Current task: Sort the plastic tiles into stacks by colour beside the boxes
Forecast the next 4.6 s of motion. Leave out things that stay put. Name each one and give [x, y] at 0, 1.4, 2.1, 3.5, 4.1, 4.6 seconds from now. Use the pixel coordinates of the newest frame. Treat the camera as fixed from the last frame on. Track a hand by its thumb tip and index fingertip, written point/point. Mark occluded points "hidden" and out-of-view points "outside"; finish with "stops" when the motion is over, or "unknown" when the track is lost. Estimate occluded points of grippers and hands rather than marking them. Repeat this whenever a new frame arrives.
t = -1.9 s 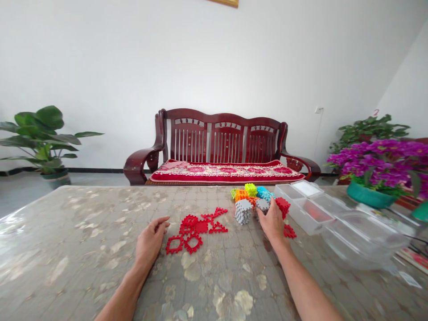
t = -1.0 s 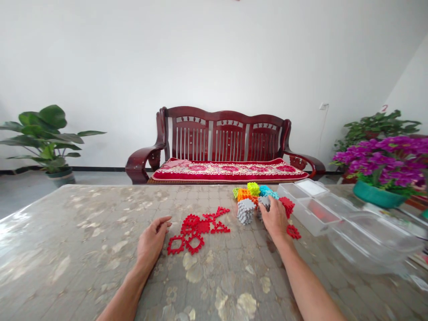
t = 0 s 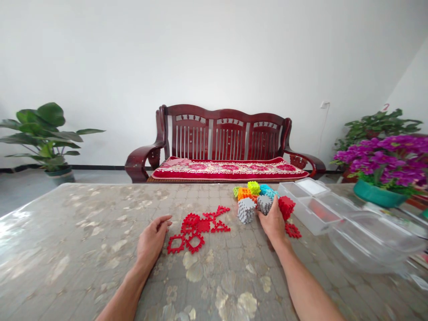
right hand: [259, 209]/[276, 195] [260, 211]/[278, 198] [262, 214]/[278, 198] [257, 204]/[275, 192] [258, 199]/[271, 191] [270, 197]/[278, 189]

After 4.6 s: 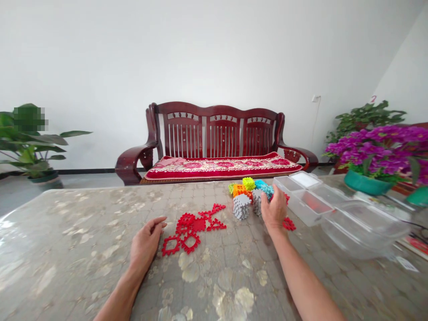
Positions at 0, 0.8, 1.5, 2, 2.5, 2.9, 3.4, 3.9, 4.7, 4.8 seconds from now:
solid red square tile: [199, 225] [199, 225] [199, 225] [199, 225] [199, 225] [199, 225] [203, 225] [201, 219] [222, 227] [223, 227]
left hand: [162, 224]/[165, 219] [165, 225]/[167, 220] [167, 226]/[169, 221] [167, 227]/[170, 222] [173, 232]/[180, 226] [174, 232]/[182, 228] [175, 231]/[182, 227] [172, 230]/[180, 226] stops
right hand: [264, 193]/[272, 184] [274, 223]/[270, 212] [268, 222]/[262, 213] [269, 223]/[262, 214] [234, 234]/[226, 223] [221, 233]/[211, 230] [202, 232]/[198, 222] [203, 217]/[200, 220] [223, 233]/[217, 221] [224, 233]/[218, 222]

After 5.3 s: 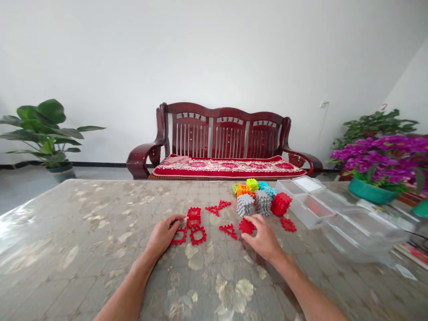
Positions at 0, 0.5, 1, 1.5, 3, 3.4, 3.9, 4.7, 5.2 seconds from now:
solid red square tile: [247, 226] [286, 221] [278, 225] [257, 222] [264, 225] stops
red square tile: [288, 225] [287, 225] [279, 228] [258, 225] [263, 227] [263, 227] [263, 227] [263, 227] hidden
red square window tile: [194, 212] [194, 212] [194, 212] [194, 212] [194, 212] [190, 214] [190, 218] [225, 215] [264, 221]
right hand: [246, 233]/[243, 219] [281, 220]/[291, 215] [277, 227]/[279, 220] [258, 225]/[259, 214] [214, 213]/[212, 209] [189, 223]/[190, 217] [193, 222]/[190, 212] [231, 211]/[226, 204] [272, 216]/[265, 212]

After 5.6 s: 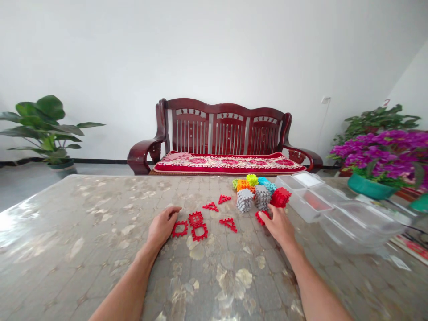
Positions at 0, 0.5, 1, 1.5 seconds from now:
right hand: [262, 212]/[268, 206] [262, 213]/[267, 204] [224, 233]/[220, 225] [201, 240]/[201, 238]

